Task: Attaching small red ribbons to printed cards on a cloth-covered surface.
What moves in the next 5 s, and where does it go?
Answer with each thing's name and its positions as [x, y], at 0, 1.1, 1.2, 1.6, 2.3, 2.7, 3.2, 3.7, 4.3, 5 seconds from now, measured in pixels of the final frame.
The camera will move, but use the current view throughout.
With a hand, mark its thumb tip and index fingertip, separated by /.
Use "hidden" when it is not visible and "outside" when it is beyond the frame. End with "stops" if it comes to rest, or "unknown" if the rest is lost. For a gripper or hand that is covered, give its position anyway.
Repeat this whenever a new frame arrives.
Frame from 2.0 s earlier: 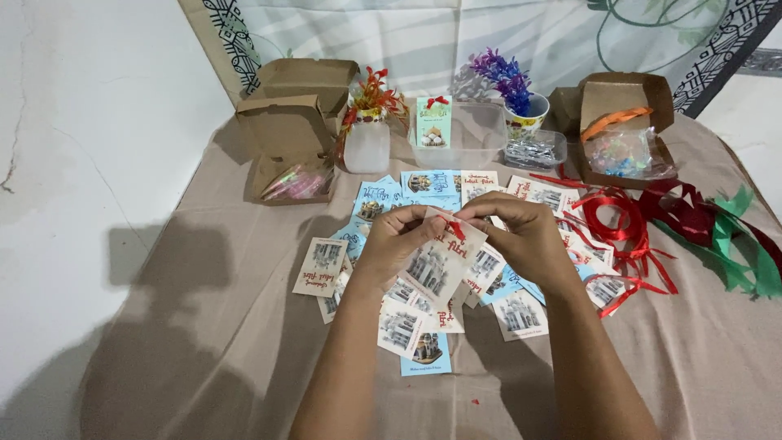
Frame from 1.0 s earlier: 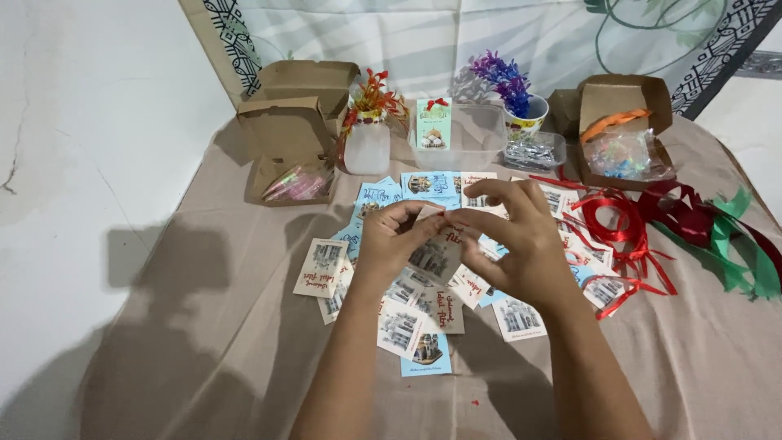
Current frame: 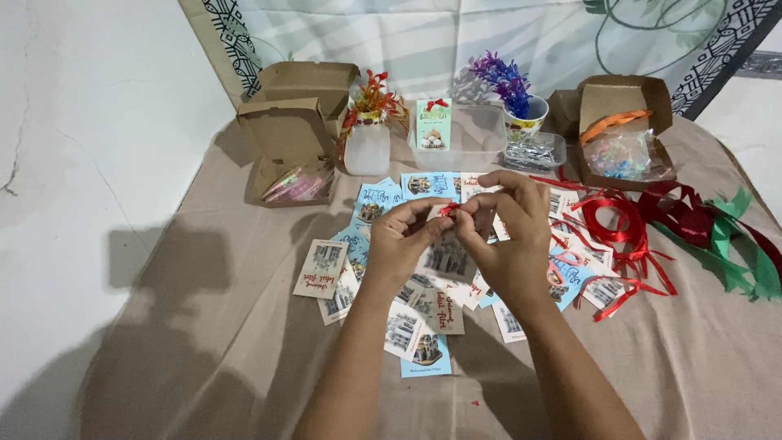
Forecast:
left hand: [449, 219]/[446, 200] [447, 209]/[449, 199] [446, 209]/[448, 198] [448, 209]/[447, 200] [450, 211]/[449, 199] [457, 212]/[452, 203] [454, 214]/[449, 203] [455, 218]/[451, 208] [453, 212]/[450, 199] [445, 226]/[451, 222]
right hand: [462, 208]/[467, 208] [462, 206]/[460, 207] [460, 208]/[459, 208] [455, 214]/[464, 190] [455, 213]/[463, 197] [459, 219]/[470, 209] [457, 214]/[463, 205] [457, 217]/[463, 208] [467, 213]/[468, 203] [470, 228]/[462, 215]

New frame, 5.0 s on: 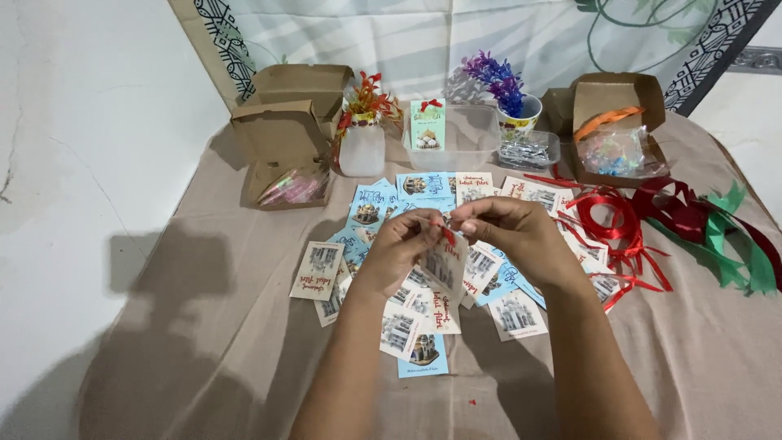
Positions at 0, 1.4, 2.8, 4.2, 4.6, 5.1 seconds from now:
cream printed card with red bow: [445, 259] [440, 257] [447, 247] [448, 210] [462, 110] [429, 115]
left hand: [439, 226]/[445, 222] [439, 225]/[442, 224] [449, 210]/[446, 220] [444, 222]/[439, 224] [430, 219]/[440, 228] [431, 219]/[441, 230]
right hand: [463, 228]/[456, 214] [448, 233]/[442, 222] [455, 217]/[452, 214] [479, 209]/[474, 210] [494, 121]/[496, 119] [460, 120]/[458, 118]

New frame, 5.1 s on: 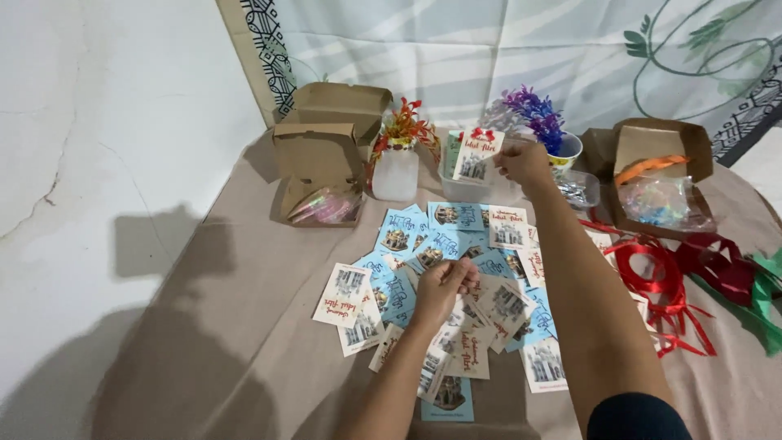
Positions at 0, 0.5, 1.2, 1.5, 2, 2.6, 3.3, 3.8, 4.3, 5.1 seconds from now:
cream printed card with red bow: [477, 156] [484, 163] [505, 161] stops
cream printed card: [503, 309] [503, 309] [503, 309] [503, 309] [503, 309] [503, 309] [503, 309] [494, 305] [499, 291] [491, 258]
left hand: [466, 260]/[475, 272] [467, 263]/[477, 274] [470, 267]/[480, 279] [468, 268]/[479, 279] [469, 267]/[479, 279] [469, 269]/[478, 280] [451, 256]/[461, 265] [462, 265]/[467, 265] [483, 284]/[475, 266] [483, 280]/[474, 282]
right hand: [500, 158]/[498, 155] [510, 165]/[505, 161] [529, 161]/[527, 160] [526, 161]/[525, 156] [524, 158]/[527, 150] [528, 149]/[532, 145] [497, 255]/[498, 253] [494, 312]/[505, 283] [513, 273]/[509, 264] [499, 267]/[500, 264]

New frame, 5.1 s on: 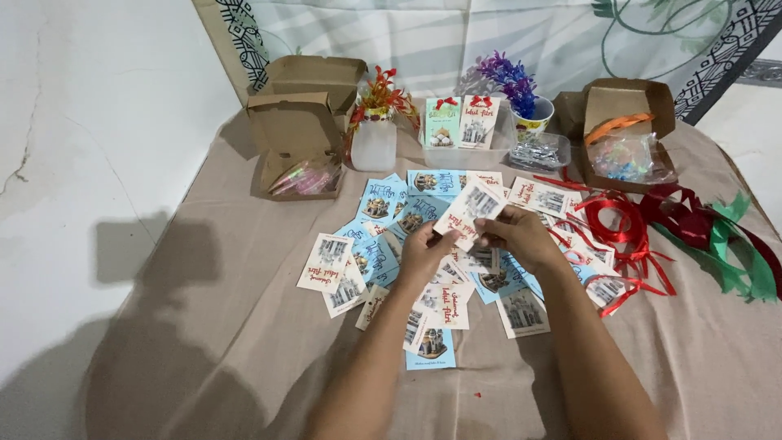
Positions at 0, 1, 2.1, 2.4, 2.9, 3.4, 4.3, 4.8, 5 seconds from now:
cream printed card: [470, 215] [462, 231] [462, 238] stops
left hand: [463, 234]/[455, 238] [451, 226]/[445, 230] [451, 232]/[449, 228] [454, 228]/[452, 225] [447, 223]/[446, 223] [444, 223]/[443, 222] [449, 223]/[448, 227] [456, 232]/[453, 231] [449, 227]/[444, 225]
right hand: [478, 222]/[480, 220] [475, 233]/[476, 225] [475, 235]/[472, 217] [472, 236]/[469, 214] [472, 237]/[469, 215] [472, 236]/[469, 219] [472, 236]/[473, 226] [477, 224]/[474, 217] [472, 227]/[473, 221]

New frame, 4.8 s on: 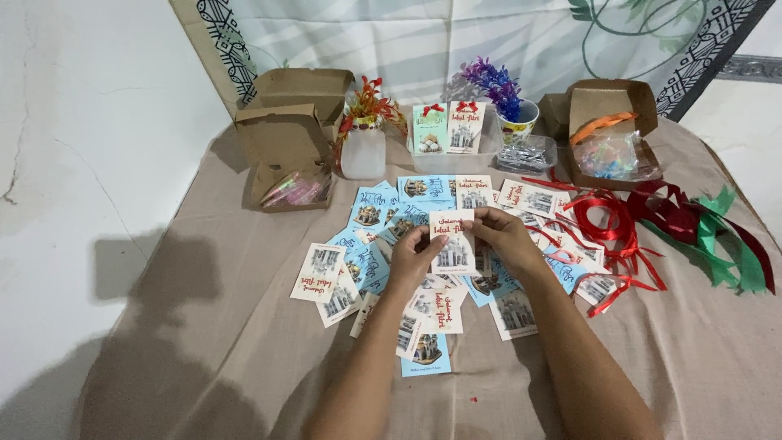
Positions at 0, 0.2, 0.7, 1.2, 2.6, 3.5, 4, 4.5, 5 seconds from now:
short red ribbon piece: [616, 276] [616, 276] [616, 276] [616, 276] [616, 276] [598, 261] [476, 238] [462, 235] [465, 229]
left hand: [445, 236]/[443, 236] [438, 232]/[434, 229] [445, 238]/[433, 213] [443, 248]/[442, 235] [442, 249]/[444, 241] [443, 249]/[444, 239] [463, 237]/[465, 232] [454, 241]/[458, 246] [448, 240]/[450, 239]
right hand: [466, 228]/[463, 220] [461, 231]/[462, 225] [573, 180]/[574, 175] [550, 236]/[549, 230] [579, 243]/[580, 244] [601, 257]/[597, 265] [491, 234]/[484, 230] [475, 219]/[467, 232] [485, 232]/[478, 236]

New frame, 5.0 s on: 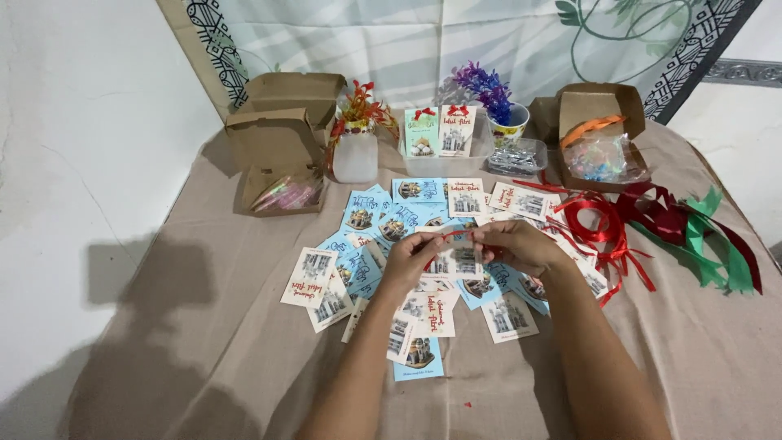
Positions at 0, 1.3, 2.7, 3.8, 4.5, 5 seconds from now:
short red ribbon piece: [456, 232] [435, 218] [463, 212] [434, 218] [428, 218] [426, 223]
left hand: [440, 244]/[442, 242] [435, 232]/[436, 228] [443, 246]/[432, 220] [431, 235]/[431, 231] stops
right hand: [477, 234]/[470, 239] [444, 230]/[439, 225] [481, 213]/[478, 206] [452, 227]/[452, 216] [444, 236]/[433, 226] [440, 239]/[437, 227]

